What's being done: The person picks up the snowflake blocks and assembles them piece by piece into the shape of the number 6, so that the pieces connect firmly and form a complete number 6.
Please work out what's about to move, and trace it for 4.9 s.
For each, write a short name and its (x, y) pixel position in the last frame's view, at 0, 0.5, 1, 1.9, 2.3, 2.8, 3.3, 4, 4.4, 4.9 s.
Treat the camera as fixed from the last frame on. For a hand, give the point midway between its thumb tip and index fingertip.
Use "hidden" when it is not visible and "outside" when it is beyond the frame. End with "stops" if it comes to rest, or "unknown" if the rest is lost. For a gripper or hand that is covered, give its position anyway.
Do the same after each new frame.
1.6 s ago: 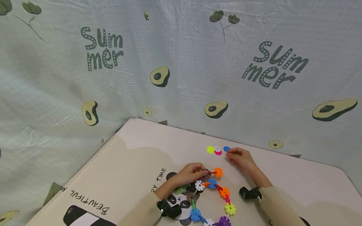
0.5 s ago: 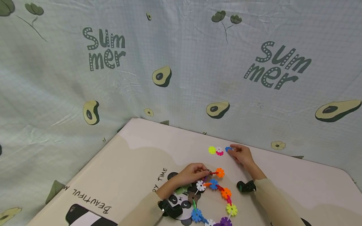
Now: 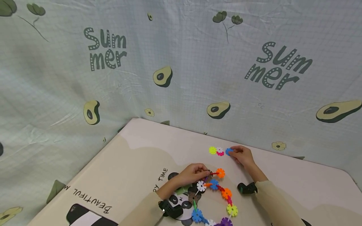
blue snowflake block: (229, 151) (228, 155) (228, 162) (229, 168) (229, 171) (229, 171) (227, 172) (221, 172) (220, 172) (219, 175)
right hand: (228, 150) (228, 152) (227, 159) (228, 167) (227, 171) (229, 171) (227, 173) (220, 171) (220, 172) (219, 176)

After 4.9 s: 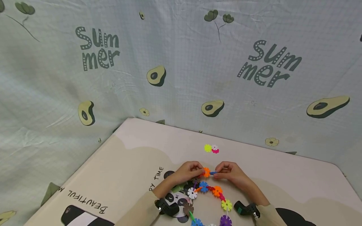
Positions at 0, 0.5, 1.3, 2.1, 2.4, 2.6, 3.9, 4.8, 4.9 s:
right hand: (213, 174) (213, 175) (212, 175) (211, 176) (210, 176) (210, 176) (212, 164) (215, 151) (214, 150)

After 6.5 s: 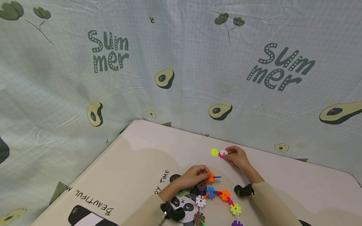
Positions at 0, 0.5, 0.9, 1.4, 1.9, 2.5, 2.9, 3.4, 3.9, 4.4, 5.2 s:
white snowflake block: (223, 153) (224, 156) (224, 158) (225, 162) (225, 166) (224, 173) (225, 175) (223, 176) stops
right hand: (222, 153) (223, 153) (223, 156) (225, 159) (224, 164) (222, 171) (223, 172) (221, 174) stops

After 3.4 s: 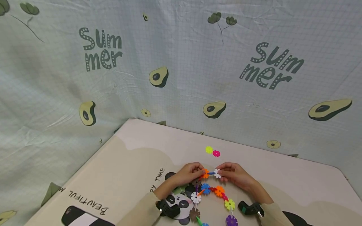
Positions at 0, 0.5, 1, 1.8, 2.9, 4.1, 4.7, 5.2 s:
blue snowflake block: (212, 173) (211, 173) (210, 173) (211, 175) (211, 175) (204, 178) stops
white snowflake block: (217, 173) (216, 173) (216, 173) (216, 174) (215, 174) (208, 176) stops
right hand: (215, 171) (214, 172) (214, 172) (213, 173) (213, 173) (208, 166) (213, 157) (214, 153)

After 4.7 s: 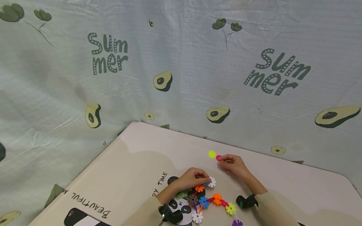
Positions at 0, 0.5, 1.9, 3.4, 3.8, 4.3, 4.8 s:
pink snowflake block: (219, 158) (219, 158) (219, 166) (217, 180) (216, 179) (215, 178) (214, 177)
right hand: (216, 162) (217, 158) (217, 166) (217, 182) (216, 182) (214, 181) (214, 179)

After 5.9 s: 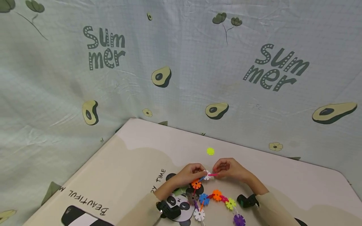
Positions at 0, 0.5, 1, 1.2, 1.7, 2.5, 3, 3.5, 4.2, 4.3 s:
neon yellow snowflake block: (210, 151) (210, 151) (211, 151) (211, 151) (211, 153) (216, 162) (218, 167) (220, 169) (217, 170) (217, 170)
right hand: (212, 172) (211, 159) (209, 150) (209, 149) (210, 153) (213, 159) (215, 164) (216, 167) stops

